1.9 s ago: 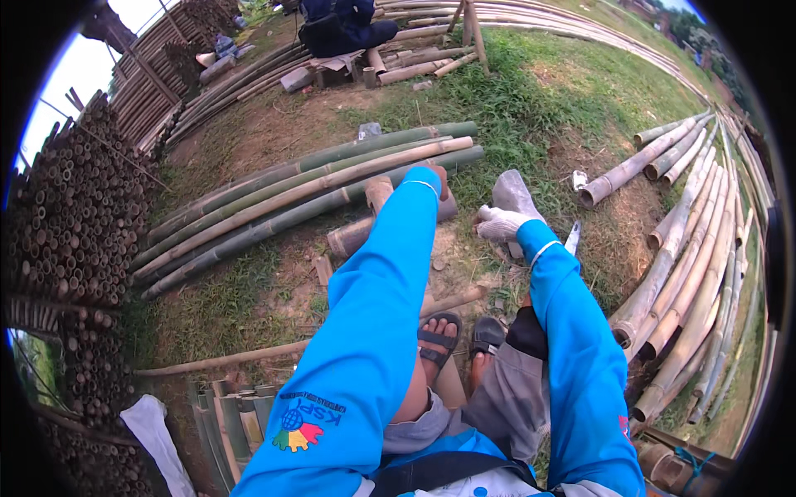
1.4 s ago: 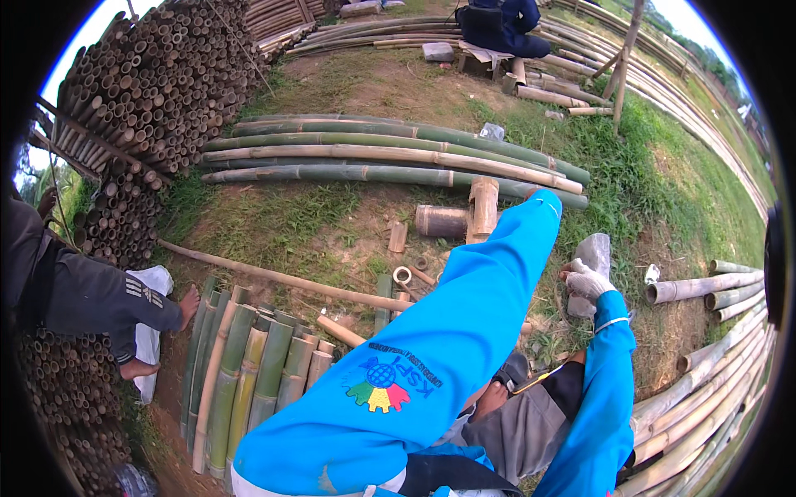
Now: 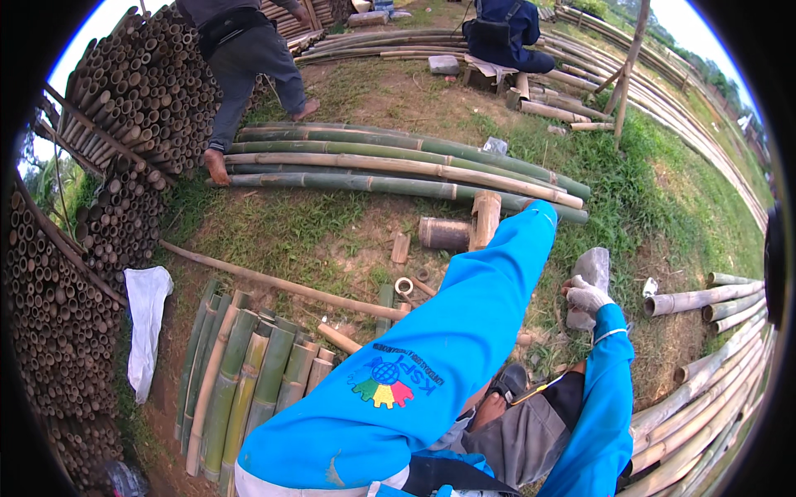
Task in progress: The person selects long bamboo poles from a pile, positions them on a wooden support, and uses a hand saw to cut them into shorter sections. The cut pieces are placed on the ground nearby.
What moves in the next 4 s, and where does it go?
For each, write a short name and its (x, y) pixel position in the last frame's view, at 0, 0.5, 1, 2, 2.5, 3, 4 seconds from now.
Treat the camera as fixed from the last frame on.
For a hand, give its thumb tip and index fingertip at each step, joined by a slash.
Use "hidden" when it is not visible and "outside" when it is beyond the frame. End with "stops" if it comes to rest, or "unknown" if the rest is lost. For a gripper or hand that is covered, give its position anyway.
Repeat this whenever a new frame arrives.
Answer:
left hand: (542, 236)/(540, 221) (539, 232)/(536, 219) (529, 225)/(527, 213) (530, 266)/(539, 262) (610, 275)/(618, 270) (621, 269)/(616, 255) (613, 285)/(611, 268)
right hand: (566, 292)/(562, 290) (571, 296)/(567, 288) (575, 296)/(572, 292) (633, 336)/(645, 341) (654, 358)/(664, 361) (649, 360)/(659, 361) (708, 284)/(717, 289)

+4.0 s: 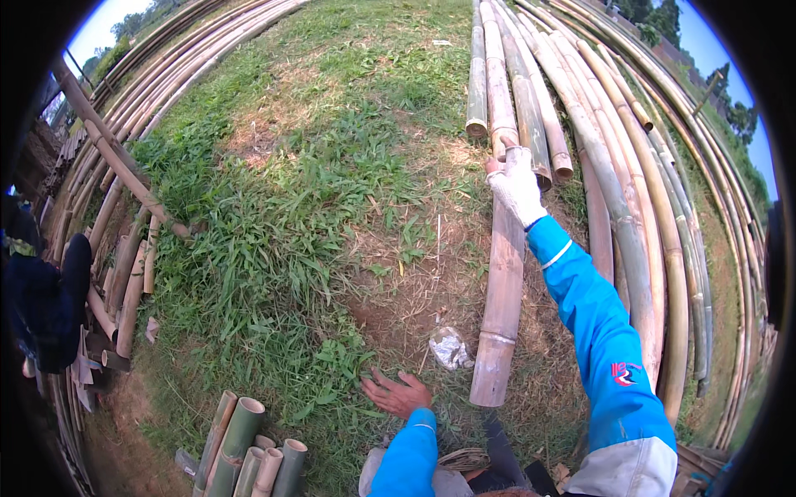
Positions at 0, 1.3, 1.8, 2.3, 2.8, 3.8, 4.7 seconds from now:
long green bamboo pole: (478, 75) (471, 69) (462, 62) (551, 140) (685, 353) outside (355, 490)
grey stone block: (376, 470) (376, 470) (376, 470) (376, 470) (376, 470) (405, 441) (397, 440)
left hand: (400, 373)/(372, 368) (402, 380)/(374, 375) (400, 374)/(372, 369) (390, 364)/(363, 360) outside/(491, 494) outside outside
right hand: (488, 162)/(504, 139) (462, 116)/(475, 119) (452, 125)/(465, 128) (482, 384)/(493, 356) outside outside/(434, 492) outside

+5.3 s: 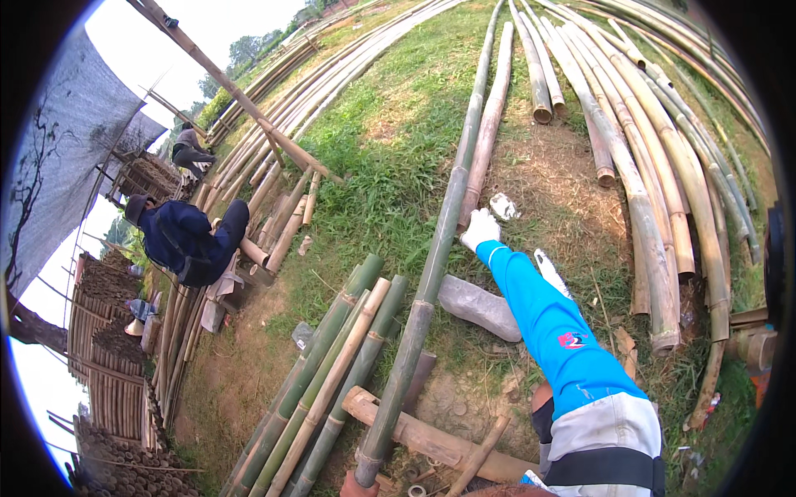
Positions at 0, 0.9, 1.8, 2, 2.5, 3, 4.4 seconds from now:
long green bamboo pole: (448, 217) (450, 221) (447, 268) (428, 340) (434, 367) (447, 312) (443, 332)
thick tan bamboo pole: (491, 124) (533, 151) stops
grey stone block: (479, 308) (479, 308) (479, 308) (479, 308) (479, 308) (472, 334) (490, 296)
left hand: (377, 481)/(357, 474) (386, 479)/(361, 465) outside outside (423, 447)/(401, 433) (417, 464)/(398, 453) outside
right hand: (465, 234)/(476, 218) (566, 253)/(571, 250) (566, 331)/(570, 316) (566, 316)/(566, 305) (572, 304)/(573, 290) (489, 385)/(478, 350) (509, 330)/(523, 290)

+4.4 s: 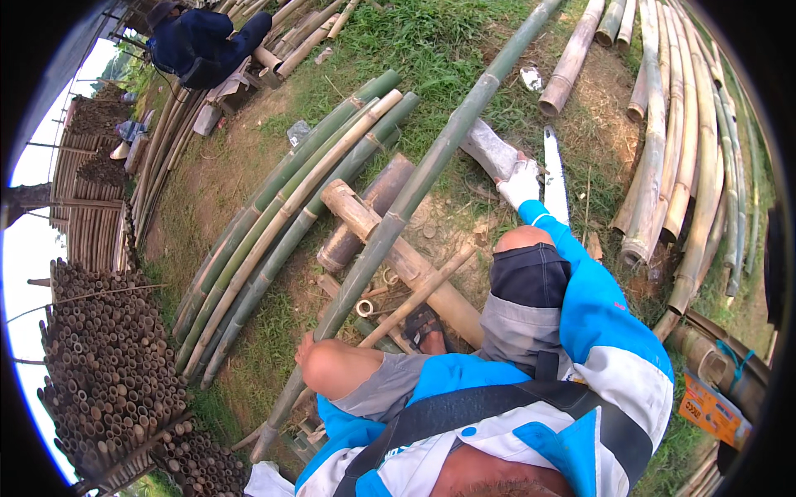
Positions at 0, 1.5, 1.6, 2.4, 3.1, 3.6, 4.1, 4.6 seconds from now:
long green bamboo pole: (435, 159) (382, 226) (375, 237) (445, 141) (427, 154) (441, 134) (445, 134) (383, 212)
grey stone block: (489, 149) (510, 132) (501, 135) (491, 146) (485, 130) (474, 126) (459, 119) (459, 119)
left hand: (326, 343)/(314, 332) (329, 328)/(312, 314) (332, 325)/(315, 312) (401, 239)/(384, 207) (404, 215)/(391, 185) (377, 256)/(362, 225) (353, 271)/(340, 242) (343, 283)/(331, 262)
right hand: (498, 178)/(523, 150) (510, 165)/(530, 136) (512, 164)/(532, 135) (501, 174)/(522, 143) (482, 155)/(514, 138) (479, 157)/(504, 136) (472, 87)/(459, 95) (458, 133)/(451, 137)

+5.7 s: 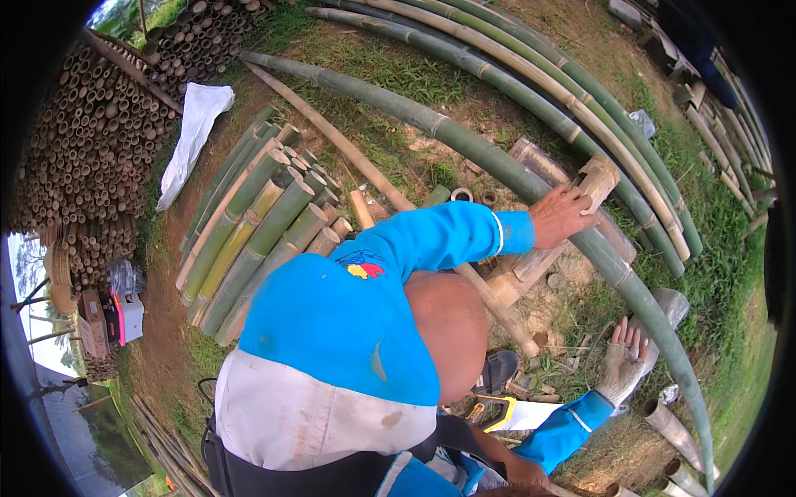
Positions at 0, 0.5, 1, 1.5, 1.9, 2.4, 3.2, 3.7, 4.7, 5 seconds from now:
long green bamboo pole: (578, 232) (563, 228) (540, 216) (540, 216) (540, 216) (540, 216) (540, 216) (540, 216) (613, 298) (626, 317)
thin tan split bamboo stick: (388, 189) (351, 187) (341, 187) (339, 171) (344, 174) (346, 168) (396, 145) (521, 205) (512, 193) (534, 198)
hand saw with yellow-black handle: (529, 416) (529, 416) (529, 416) (529, 416) (529, 416) (529, 416) (529, 416) (529, 416) (556, 418) (553, 431)
left hand: (564, 232)/(588, 222) (547, 229)/(568, 210) (445, 167)/(444, 147) (380, 176)/(356, 159) (377, 174)/(341, 164) (362, 152)/(347, 159) (386, 112)/(355, 117) (409, 111)/(364, 108) (590, 276)/(611, 260) (607, 298)/(625, 279)
right hand: (649, 338)/(638, 324) (509, 306)/(528, 289) (469, 333)/(479, 316) (492, 340)/(498, 316) (493, 341)/(499, 313) (503, 341)/(506, 317) (591, 321)/(588, 320) (598, 292)/(609, 279) (495, 400)/(507, 406) (444, 360)/(454, 369)

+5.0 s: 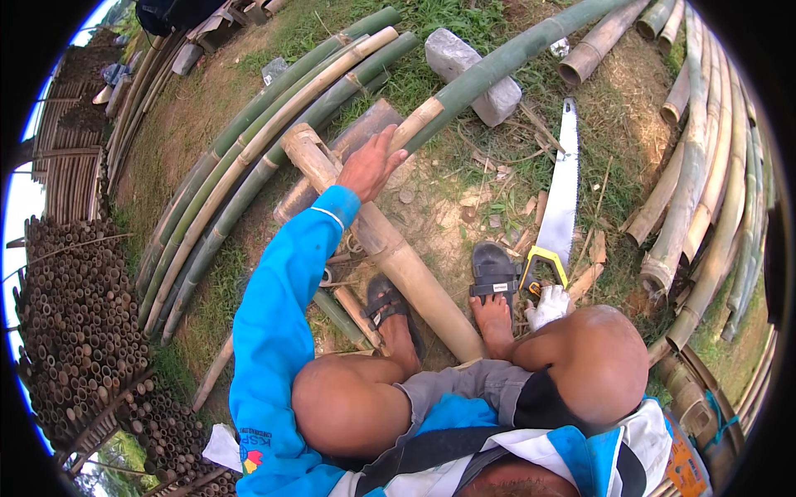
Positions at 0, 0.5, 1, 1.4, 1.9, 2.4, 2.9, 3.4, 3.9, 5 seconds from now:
long green bamboo pole: (423, 128) (436, 106) (436, 105) (436, 106) (432, 107) (429, 116) (426, 108) (416, 120) (397, 157) (384, 163)
thin tan split bamboo stick: (267, 280) (280, 253) (290, 271) (282, 274) (282, 274) (287, 269) (306, 253) (357, 294) stops
hand saw with yellow-black handle: (558, 211) (563, 212) (632, 191) (476, 110) (462, 116) (480, 140) (546, 130) (589, 126) (449, 160) (458, 227)
left hand: (402, 154)/(387, 128) (426, 142)/(402, 112) (420, 143)/(401, 116) (421, 143)/(400, 119) (419, 145)/(397, 113) (422, 147)/(400, 120) (430, 147)/(420, 121) (418, 144)/(405, 114) (390, 192)/(375, 162) (388, 181)/(370, 162)
right hand: (488, 304)/(498, 296) (542, 291)/(554, 274) (615, 290)/(633, 263) (537, 165)/(528, 141) (498, 164)/(504, 131) (524, 192)/(525, 167) (569, 203)/(584, 185) (598, 209)/(619, 197) (499, 242)/(507, 215) (500, 285)/(500, 252)

